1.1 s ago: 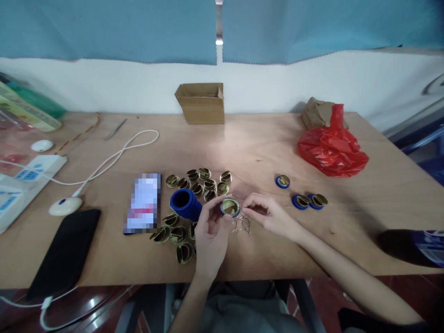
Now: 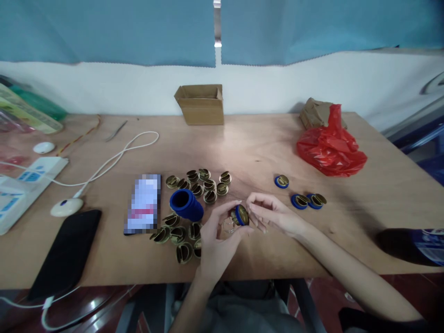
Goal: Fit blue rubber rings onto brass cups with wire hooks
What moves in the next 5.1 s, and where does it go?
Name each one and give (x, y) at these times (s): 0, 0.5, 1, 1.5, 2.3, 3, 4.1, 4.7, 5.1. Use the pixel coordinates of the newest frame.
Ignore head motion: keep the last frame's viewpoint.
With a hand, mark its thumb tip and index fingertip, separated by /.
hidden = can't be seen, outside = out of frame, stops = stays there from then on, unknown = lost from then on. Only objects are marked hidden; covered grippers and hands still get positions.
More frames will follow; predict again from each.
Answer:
brass cup with blue ring: (241, 216) (242, 216) (241, 216) (241, 215) (242, 217) (245, 216) (239, 213) (267, 181) (269, 178)
left hand: (246, 224)/(237, 203) (247, 224)/(238, 202) (247, 224)/(238, 204) (248, 224)/(240, 204) (234, 223)/(246, 209) (246, 225)/(243, 204) (239, 220)/(239, 204) (236, 225)/(243, 221) (189, 203)/(179, 187)
right hand: (249, 207)/(251, 214) (249, 206)/(250, 215) (247, 210)/(250, 215) (247, 220)/(252, 225) (244, 224)/(247, 224) (245, 222)/(246, 216) (241, 221)/(241, 211) (274, 177)/(272, 177) (251, 195)/(244, 192)

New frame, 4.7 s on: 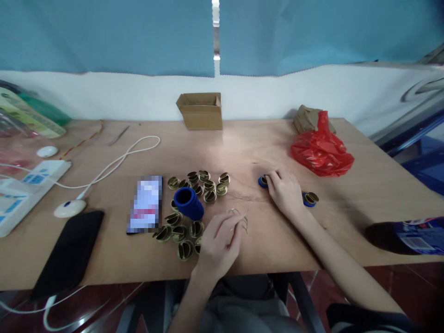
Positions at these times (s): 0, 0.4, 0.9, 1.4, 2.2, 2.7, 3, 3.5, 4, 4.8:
blue rubber ring: (184, 196) (185, 195) (218, 208) (232, 204) (234, 204) (238, 199) (241, 202) (238, 201) (240, 204) (231, 205)
brass cup: (221, 189) (221, 189) (222, 188) (237, 189) (235, 203) (239, 201) (242, 203) (240, 203) (242, 209) (232, 203)
left hand: (235, 221)/(242, 216) (192, 200)/(183, 185) (223, 215)/(219, 202) (235, 213)/(226, 199) (238, 212)/(229, 194) (238, 214)/(230, 193) (233, 211)/(236, 199) (234, 210)/(233, 200) (232, 210)/(235, 204) (236, 210)/(227, 196)
right hand: (270, 177)/(269, 178) (249, 194)/(243, 192) (228, 191)/(225, 185) (237, 197)/(235, 183) (242, 213)/(234, 196) (245, 200)/(236, 194) (247, 199)/(237, 195) (246, 203)/(235, 193) (247, 202)/(236, 200) (245, 202)/(241, 192)

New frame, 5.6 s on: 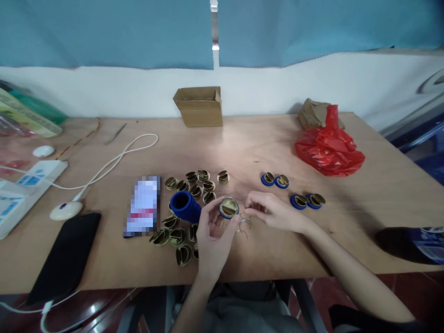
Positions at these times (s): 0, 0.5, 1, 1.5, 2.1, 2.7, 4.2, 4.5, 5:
blue rubber ring: (229, 208) (233, 211) (235, 213) (238, 215) (240, 218) (239, 218) (240, 221) stops
brass cup: (229, 207) (234, 210) (237, 212) (241, 214) (242, 216) (242, 217) (242, 217) stops
wire hook: (243, 217) (247, 202) (249, 202) (244, 208) hidden hidden hidden hidden hidden
left hand: (236, 216)/(223, 201) (241, 218)/(228, 203) (243, 220)/(232, 203) (244, 221)/(237, 205) (241, 221)/(240, 207) (246, 225)/(237, 205) (241, 226)/(241, 214) (242, 227)/(242, 216) (242, 225)/(243, 207)
right hand: (244, 210)/(252, 214) (247, 198)/(250, 203) (250, 197)/(252, 207) (244, 208)/(249, 215) (241, 218)/(248, 216) (246, 215)/(254, 217) (241, 228)/(251, 226) (241, 228)/(249, 224) (242, 215)/(246, 223)

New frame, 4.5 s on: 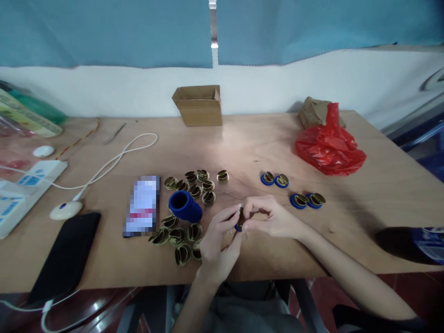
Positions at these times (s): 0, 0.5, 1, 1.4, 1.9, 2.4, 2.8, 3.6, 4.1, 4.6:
blue rubber ring: (239, 221) (240, 222) (239, 223) (240, 219) (243, 222) (238, 216) (249, 184) (254, 182) stops
brass cup: (241, 218) (242, 221) (241, 222) (242, 219) (241, 227) (238, 216) (249, 184) (255, 180) stops
left hand: (241, 226)/(241, 216) (241, 225)/(242, 207) (237, 222)/(239, 211) (243, 224)/(233, 205) (249, 228)/(248, 215) (244, 223)/(233, 195) (237, 221)/(236, 204) (243, 246)/(256, 238) (181, 217)/(171, 195) (183, 210)/(176, 193)
right hand: (240, 228)/(248, 224) (241, 214)/(246, 223) (238, 213)/(246, 222) (240, 212)/(246, 217) (242, 218)/(242, 208) (238, 218)/(241, 219) (256, 189)/(252, 189) (249, 201)/(242, 200) (236, 213)/(243, 212) (236, 212)/(242, 211)

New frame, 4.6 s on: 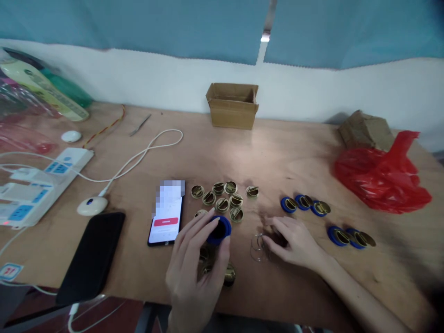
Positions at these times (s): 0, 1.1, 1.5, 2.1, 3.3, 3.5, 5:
blue rubber ring: (219, 229) (252, 276) (263, 244) (275, 231) (286, 233) (284, 236) (279, 239)
brass cup: (236, 214) (234, 213) (266, 218) (273, 232) (289, 241) (288, 243) (280, 244)
left hand: (221, 238)/(219, 223) (257, 286)/(253, 280) (267, 252)/(267, 242) (278, 239)/(282, 221) (279, 241)/(283, 229) (276, 242)/(282, 233) (273, 242)/(278, 233)
right hand: (265, 235)/(271, 234) (236, 222)/(232, 210) (268, 229)/(260, 214) (281, 242)/(275, 221) (297, 235)/(288, 227) (297, 236)/(288, 232) (285, 233)/(280, 235)

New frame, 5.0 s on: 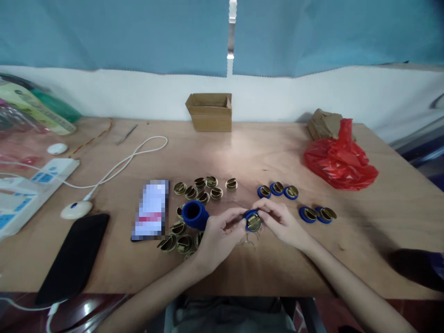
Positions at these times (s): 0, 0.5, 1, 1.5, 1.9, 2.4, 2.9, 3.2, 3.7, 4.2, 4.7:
blue rubber ring: (252, 219) (252, 219) (254, 218) (252, 210) (250, 210) (253, 201) (239, 208) stops
brass cup: (253, 223) (253, 222) (256, 220) (253, 211) (250, 211) (252, 206) (241, 207) stops
left hand: (246, 222)/(251, 214) (245, 221)/(251, 214) (246, 217)/(252, 207) (252, 219)/(254, 201) (248, 218)/(249, 201) (242, 207)/(246, 198) (244, 213)/(241, 199) stops
right hand: (257, 212)/(253, 217) (255, 211)/(254, 217) (257, 207)/(254, 213) (257, 201)/(250, 206) (257, 211)/(248, 205) (260, 210)/(250, 197) (255, 214)/(250, 205) (245, 227)/(251, 227) (239, 229)/(243, 226) (240, 229)/(240, 229) (242, 226)/(240, 229)

